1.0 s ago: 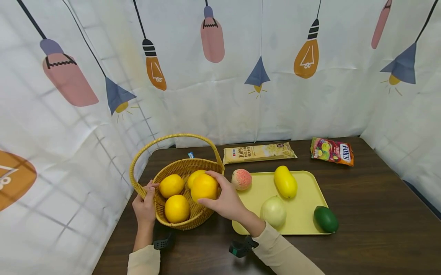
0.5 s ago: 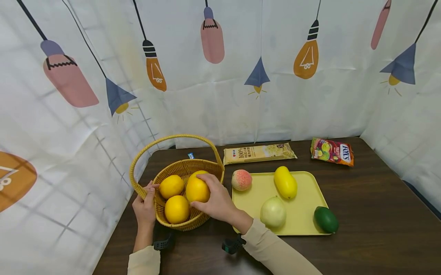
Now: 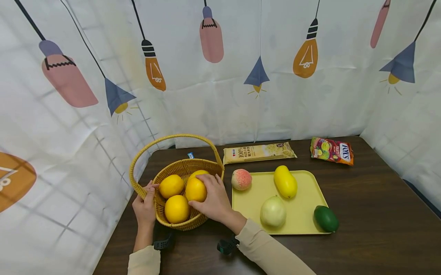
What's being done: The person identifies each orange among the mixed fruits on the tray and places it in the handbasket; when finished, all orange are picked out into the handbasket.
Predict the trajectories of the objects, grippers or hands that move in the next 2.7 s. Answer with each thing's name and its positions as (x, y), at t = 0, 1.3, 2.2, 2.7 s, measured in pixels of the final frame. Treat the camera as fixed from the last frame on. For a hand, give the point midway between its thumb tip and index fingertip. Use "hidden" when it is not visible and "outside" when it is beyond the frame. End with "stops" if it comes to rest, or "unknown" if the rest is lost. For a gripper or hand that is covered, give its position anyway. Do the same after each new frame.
right hand: (184, 191) (196, 191) (219, 174) (219, 178)

